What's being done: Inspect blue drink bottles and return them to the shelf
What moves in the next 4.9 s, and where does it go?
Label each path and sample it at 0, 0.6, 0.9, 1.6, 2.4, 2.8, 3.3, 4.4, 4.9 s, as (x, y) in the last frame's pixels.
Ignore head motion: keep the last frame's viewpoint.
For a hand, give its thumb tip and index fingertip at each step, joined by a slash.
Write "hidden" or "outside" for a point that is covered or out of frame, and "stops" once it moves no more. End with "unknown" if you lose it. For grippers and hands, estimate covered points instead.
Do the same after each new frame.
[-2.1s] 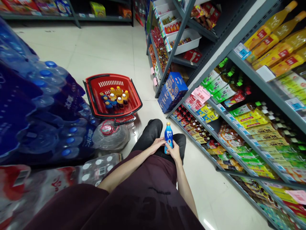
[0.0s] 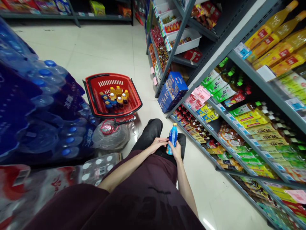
blue drink bottle with gold cap: (173, 139) (172, 138) (173, 138) (176, 141) (176, 142) (175, 141) (176, 142) (175, 143) (177, 144)
left hand: (168, 143)/(169, 139) (169, 143)/(169, 139) (169, 143)/(169, 139) (171, 153)/(173, 144) stops
right hand: (169, 142)/(171, 139) (170, 142)/(171, 139) (170, 142)/(173, 138) (175, 142)/(175, 139) (181, 139)/(173, 139) (180, 139)/(174, 139) (180, 139)/(175, 139) (181, 139)/(174, 139) (181, 139)/(177, 139)

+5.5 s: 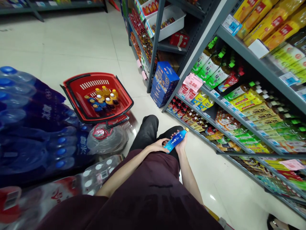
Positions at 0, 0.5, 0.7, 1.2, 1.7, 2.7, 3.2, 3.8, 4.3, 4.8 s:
left hand: (169, 153)/(171, 141) (169, 153)/(171, 141) (169, 153)/(171, 141) (169, 152)/(171, 141) (168, 154)/(171, 139) (166, 145)/(170, 142) (169, 144)/(170, 147) (168, 140)/(169, 144) stops
right hand: (186, 133)/(178, 131) (186, 133)/(178, 132) (187, 133)/(178, 132) (187, 133)/(178, 132) (187, 133)/(180, 131) (188, 133)/(182, 133) (180, 132)/(175, 134) (178, 131)/(173, 132) stops

